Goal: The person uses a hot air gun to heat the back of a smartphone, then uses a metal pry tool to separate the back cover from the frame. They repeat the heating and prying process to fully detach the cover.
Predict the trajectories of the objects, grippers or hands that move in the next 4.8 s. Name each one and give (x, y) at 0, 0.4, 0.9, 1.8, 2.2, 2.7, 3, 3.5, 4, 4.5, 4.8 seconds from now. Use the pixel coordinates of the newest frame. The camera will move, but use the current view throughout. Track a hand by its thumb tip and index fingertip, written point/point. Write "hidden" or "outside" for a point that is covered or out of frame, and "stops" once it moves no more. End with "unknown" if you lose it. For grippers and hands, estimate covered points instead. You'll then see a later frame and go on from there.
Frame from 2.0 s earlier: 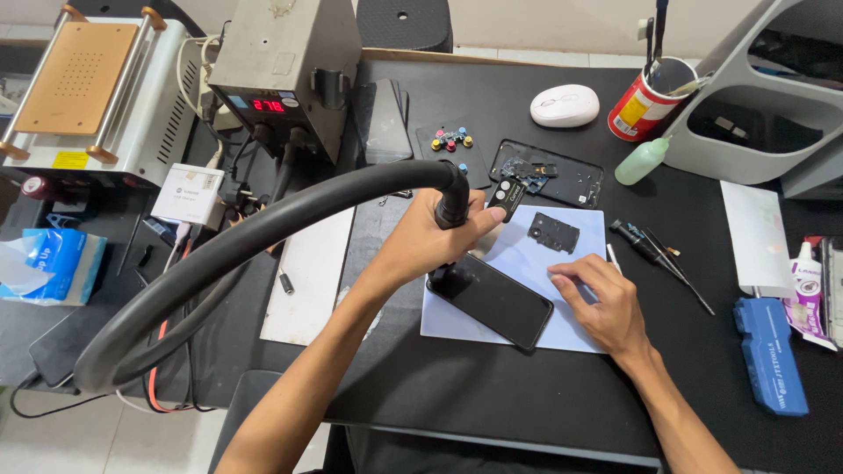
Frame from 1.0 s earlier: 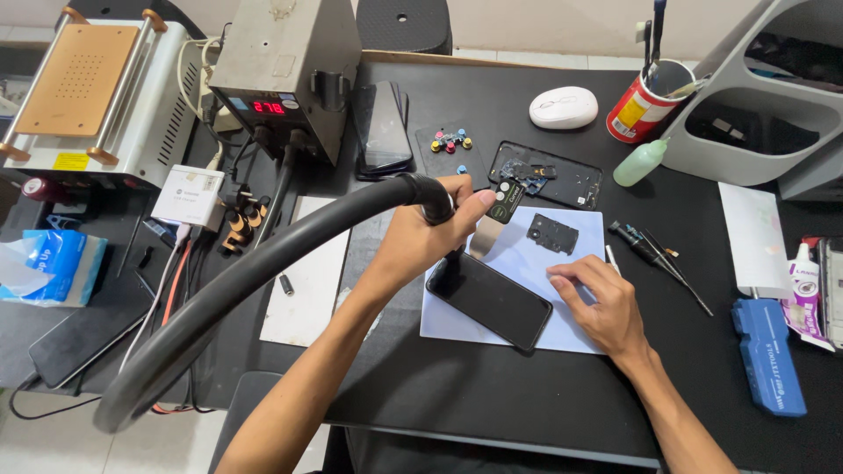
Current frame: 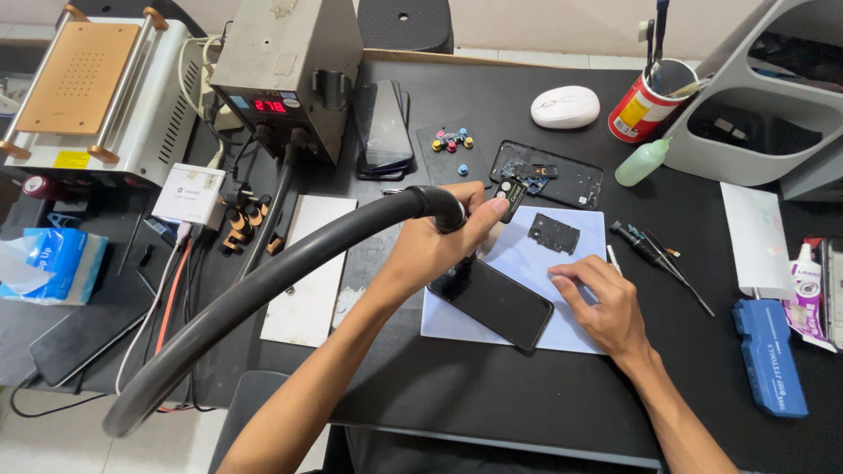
black hot air gun with hose: (450, 224) (452, 226) (463, 232) (475, 241) (472, 241) (457, 227) (454, 226) (450, 224) stops
left hand: (503, 204)/(470, 237) (506, 206)/(473, 237) (518, 218)/(483, 247) (531, 228)/(496, 256) (529, 226)/(495, 256) (511, 211)/(482, 244) (509, 208)/(477, 240) (505, 205)/(474, 239) (500, 204)/(466, 236) stops
right hand: (555, 281)/(553, 274) (571, 272)/(556, 271) (576, 269)/(557, 269) (573, 270)/(557, 269) stops

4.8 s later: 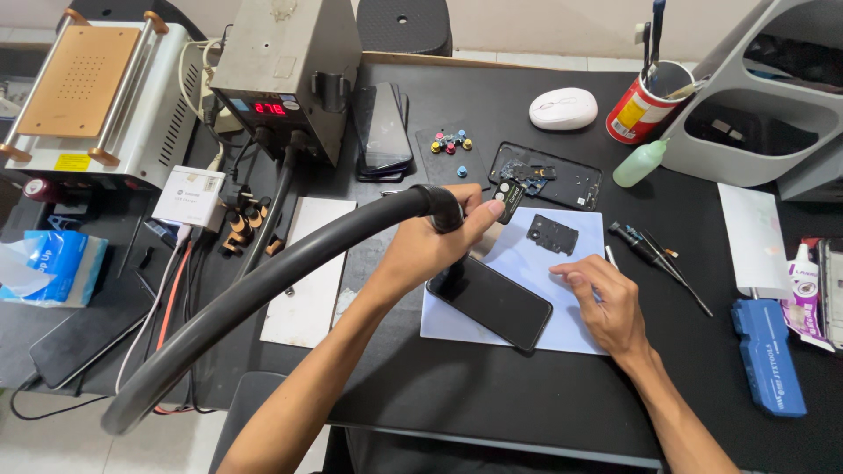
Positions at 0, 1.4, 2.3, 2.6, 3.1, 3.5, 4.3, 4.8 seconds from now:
black hot air gun with hose: (448, 221) (447, 221) (460, 232) (468, 239) stops
left hand: (499, 206)/(463, 235) (500, 227)/(455, 247) (516, 245)/(463, 255) (525, 250)/(472, 262) stops

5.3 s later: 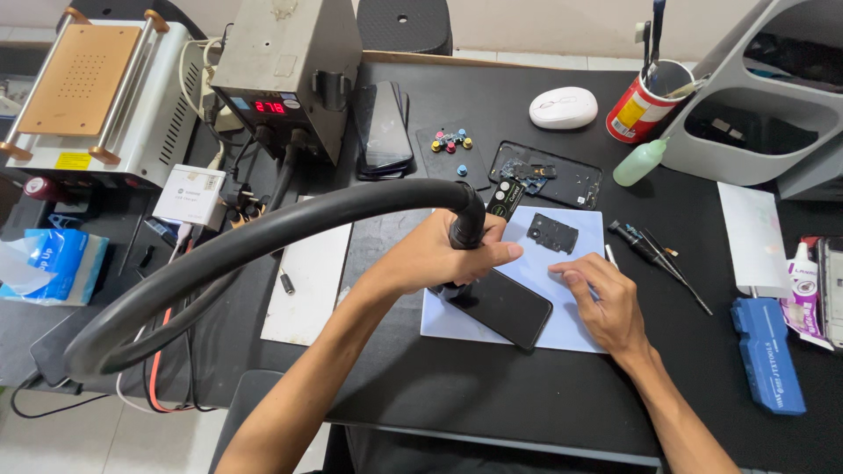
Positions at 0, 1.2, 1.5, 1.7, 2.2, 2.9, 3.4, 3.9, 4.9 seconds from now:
black hot air gun with hose: (465, 237) (450, 225) (446, 222) (445, 222) (448, 223) (461, 231) stops
left hand: (520, 249)/(466, 260) (506, 220)/(465, 242) (503, 212)/(466, 238) (502, 208)/(464, 235) (507, 209)/(468, 238) (518, 220)/(484, 248) (514, 217)/(478, 246) stops

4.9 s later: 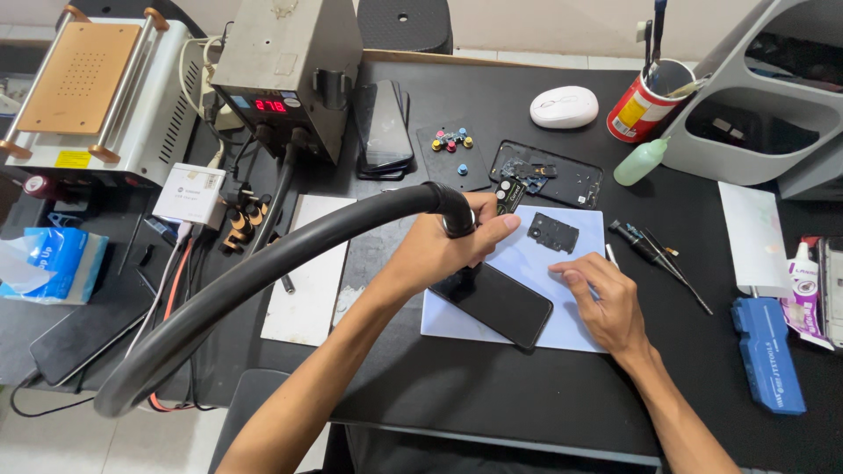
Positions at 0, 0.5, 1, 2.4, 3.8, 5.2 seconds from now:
black hot air gun with hose: (458, 226) (461, 227) (464, 231) (437, 214) (434, 211) (398, 252)
left hand: (515, 219)/(477, 245) (517, 223)/(476, 246) (520, 229)/(480, 254) (493, 197)/(453, 224) (487, 191)/(450, 222) (457, 243)/(415, 270)

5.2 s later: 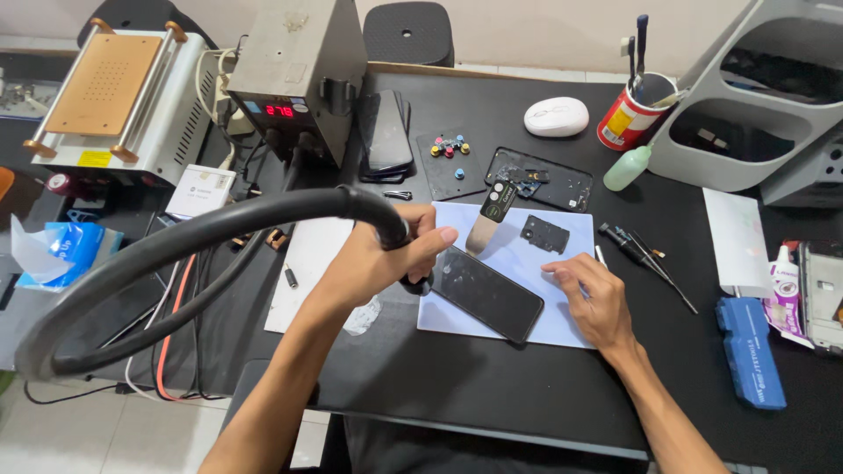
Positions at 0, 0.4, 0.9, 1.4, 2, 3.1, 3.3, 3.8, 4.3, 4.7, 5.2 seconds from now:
black hot air gun with hose: (398, 244) (386, 270) (380, 104) (342, 77) (340, 87) (341, 96) stops
black smartphone: (485, 295) (485, 295) (485, 295) (485, 295) (485, 295) (485, 295) (489, 291) (487, 298) (491, 316) stops
metal pry tool with black handle: (491, 215) (491, 215) (491, 215) (491, 215) (491, 215) (491, 215) (497, 211) (522, 247) (559, 338) (569, 326) (566, 314)
left hand: (452, 233)/(413, 259) (428, 272)/(403, 269) (331, 214)/(316, 152) (245, 365)/(256, 303) (168, 325)/(166, 329) (422, 296)/(449, 236) (432, 295)/(459, 241) (430, 304)/(461, 250) (432, 337)/(473, 288) (438, 339)/(475, 302) (433, 343)/(468, 311)
right hand: (559, 269)/(551, 268) (452, 342)/(407, 358) (348, 182)/(334, 188) (322, 144)/(321, 147) (321, 165)/(324, 175) (492, 238)/(498, 237) (488, 236)/(493, 240) (501, 269)/(500, 258) (517, 329)/(517, 310) stops

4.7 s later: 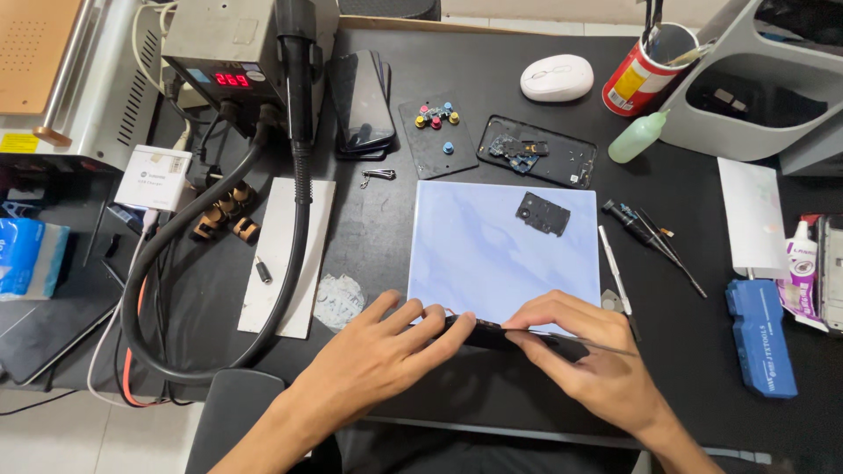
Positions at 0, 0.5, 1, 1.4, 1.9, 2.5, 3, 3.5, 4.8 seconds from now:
black smartphone: (485, 333) (488, 333) (488, 334) (490, 335) (493, 333) (494, 334) (493, 336) (491, 337) (637, 345)
metal pry tool with black handle: (573, 340) (570, 326) (570, 333) (574, 340) (556, 387) (540, 416) (531, 417) (535, 411) (693, 381)
left hand: (426, 352)/(466, 312) (420, 356)/(459, 324) (421, 356)/(458, 330) (418, 360)/(460, 329) (413, 360)/(464, 329) (414, 361)/(460, 332) (428, 365)/(462, 340) (425, 366)/(461, 339) (545, 372)/(610, 326)
right hand: (517, 342)/(516, 325) (519, 341)/(517, 326) (518, 349)/(516, 334) (524, 352)/(521, 335) (514, 356)/(519, 343) (506, 367)/(515, 364) (498, 362)/(505, 360) (497, 356)/(506, 355) (627, 358)/(634, 350)

